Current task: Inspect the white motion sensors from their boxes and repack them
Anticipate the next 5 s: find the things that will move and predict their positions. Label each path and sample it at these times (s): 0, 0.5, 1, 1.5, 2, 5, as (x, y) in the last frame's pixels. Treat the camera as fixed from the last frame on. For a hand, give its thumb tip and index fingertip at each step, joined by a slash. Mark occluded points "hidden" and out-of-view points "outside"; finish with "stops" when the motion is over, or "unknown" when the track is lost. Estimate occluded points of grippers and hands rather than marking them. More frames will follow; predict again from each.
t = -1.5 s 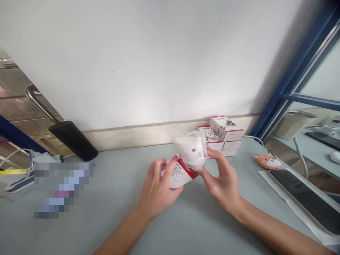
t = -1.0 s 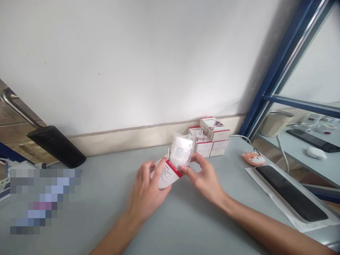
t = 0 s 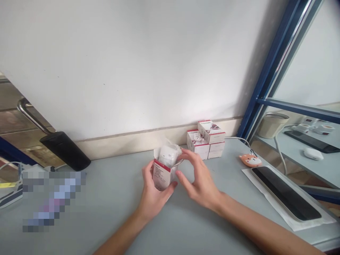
red and white sensor box: (162, 175) (167, 183) (168, 176) (167, 176) (170, 179) (174, 183)
white motion sensor in plastic bag: (168, 157) (169, 167) (168, 169) hidden hidden hidden
left hand: (173, 180)/(156, 162) (175, 188)/(154, 166) (174, 185)/(167, 172) (172, 182)/(165, 172) (175, 185)/(166, 169) (168, 195)/(169, 189)
right hand: (179, 173)/(177, 155) (181, 179)/(174, 165) (179, 180)/(178, 165) (192, 155)/(188, 146) (198, 149)/(193, 141) (180, 182)/(175, 175)

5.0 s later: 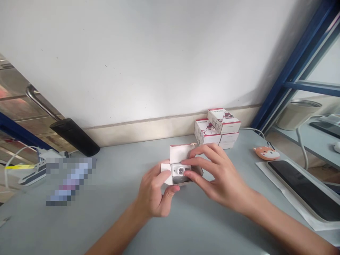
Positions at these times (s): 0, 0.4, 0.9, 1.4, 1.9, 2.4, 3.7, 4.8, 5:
red and white sensor box: (182, 174) (182, 169) (181, 170) (181, 168) (183, 166) (179, 166) (178, 171) (178, 173) (173, 167)
white mounting bracket: (180, 171) (176, 168) (178, 165) (178, 163) (182, 166) (178, 164) hidden hidden hidden
small white hardware packet: hidden hidden hidden (213, 139) (195, 169) (188, 165) hidden hidden hidden
left hand: (175, 185)/(176, 179) (169, 180)/(186, 171) (166, 177)/(181, 167) (168, 172)/(181, 162) (171, 175)/(185, 169) (168, 173)/(181, 164) (169, 169)/(168, 153) (168, 165)/(175, 157) (160, 156)/(163, 150)
right hand: (188, 173)/(183, 165) (191, 170)/(183, 161) (212, 141)/(211, 124) (215, 145)/(212, 139) (198, 165)/(195, 168) (193, 167)/(191, 164) (190, 169)/(183, 160) (185, 168)/(178, 159) (178, 176)/(178, 149)

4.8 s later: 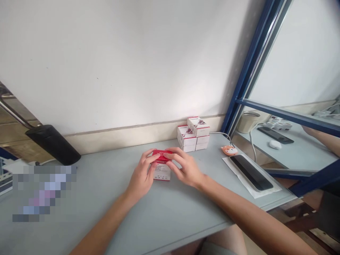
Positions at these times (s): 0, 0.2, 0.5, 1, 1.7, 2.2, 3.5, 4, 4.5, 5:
red and white sensor box: (162, 166) (158, 164) (155, 157) (140, 148) (139, 149) (137, 150) (132, 151) stops
red and white sensor box: (198, 126) (198, 126) (198, 126) (198, 126) (198, 126) (197, 125) (156, 151) (163, 155) (162, 155) (163, 158)
left hand: (154, 163)/(160, 156) (148, 157)/(150, 152) (148, 158)/(150, 152) (138, 164)/(137, 151) (139, 160)/(145, 150) (133, 160)/(140, 149) (160, 158)/(146, 141) (157, 161)/(163, 151) (154, 162)/(165, 151) (154, 163)/(167, 155)
right hand: (168, 164)/(162, 157) (163, 172)/(162, 150) (163, 175)/(161, 156) (143, 159)/(135, 156) (187, 130)/(185, 122) (194, 131)/(201, 122) (166, 158)/(164, 143) (166, 160)/(166, 145) (166, 158)/(167, 147) (171, 153)/(176, 152)

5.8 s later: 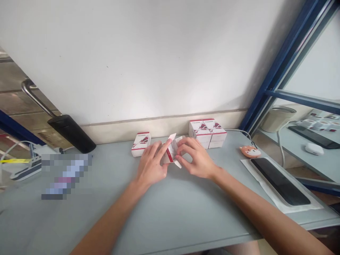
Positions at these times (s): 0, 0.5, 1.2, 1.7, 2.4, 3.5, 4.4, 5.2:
red and white sensor box: (168, 152) (170, 152) (158, 156) stops
white motion sensor: hidden (180, 143) (179, 157) (188, 155) (178, 164) (176, 163) (182, 168) (179, 168)
clear plastic bag: hidden (184, 144) (182, 153) (193, 145) hidden (169, 139) stops
left hand: (166, 158)/(171, 141) (171, 159)/(170, 143) (180, 162)/(183, 157) (178, 160)/(189, 158) (177, 158)/(185, 160) (169, 157)/(183, 160) (176, 162)/(188, 168) (173, 162)/(186, 163)
right hand: (179, 156)/(177, 156) (192, 142)/(188, 144) (189, 138)/(188, 140) (205, 126)/(206, 128) (179, 124)/(180, 121) (183, 140)/(175, 151) (241, 106)/(234, 115) (234, 111)/(231, 123)

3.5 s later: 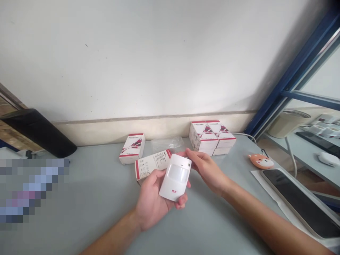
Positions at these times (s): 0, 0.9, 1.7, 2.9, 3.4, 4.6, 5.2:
white motion sensor: (176, 178) (183, 184) (180, 184) (172, 178) (179, 205) (170, 173) (173, 176)
clear plastic bag: (166, 145) (166, 145) (166, 145) (166, 145) (170, 143) (184, 143) (179, 141)
left hand: (167, 169)/(185, 173) (176, 175)/(191, 183) (172, 176)/(188, 177) (165, 171)/(180, 175) (169, 189)/(191, 216) (163, 166)/(179, 174) (171, 170)/(176, 164)
right hand: (186, 148)/(175, 161) (260, 107)/(248, 118) (252, 113)/(245, 127) (186, 157)/(194, 165) (173, 143)/(169, 144) (200, 146)/(191, 138) (184, 155)/(182, 160)

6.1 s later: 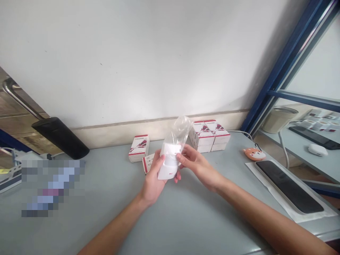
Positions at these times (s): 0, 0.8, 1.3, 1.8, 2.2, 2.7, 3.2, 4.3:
white motion sensor: (170, 161) (185, 162) (183, 163) (181, 166) (176, 164) (169, 155) (166, 153) (166, 153)
clear plastic bag: (179, 136) (187, 159) (184, 161) (184, 163) (177, 161) (166, 155) stops
left hand: (166, 156)/(172, 155) (183, 172)/(185, 167) (186, 172)/(182, 158) (186, 172)/(183, 160) (182, 167)/(175, 154) (161, 151)/(162, 146) (160, 151)/(158, 146) (163, 153)/(160, 142)
right hand: (176, 156)/(174, 151) (188, 178)/(184, 166) (187, 181)/(183, 168) (188, 182)/(183, 174) (183, 181)/(184, 174) (183, 152)/(182, 152) (179, 163)/(176, 159) (177, 165)/(177, 163)

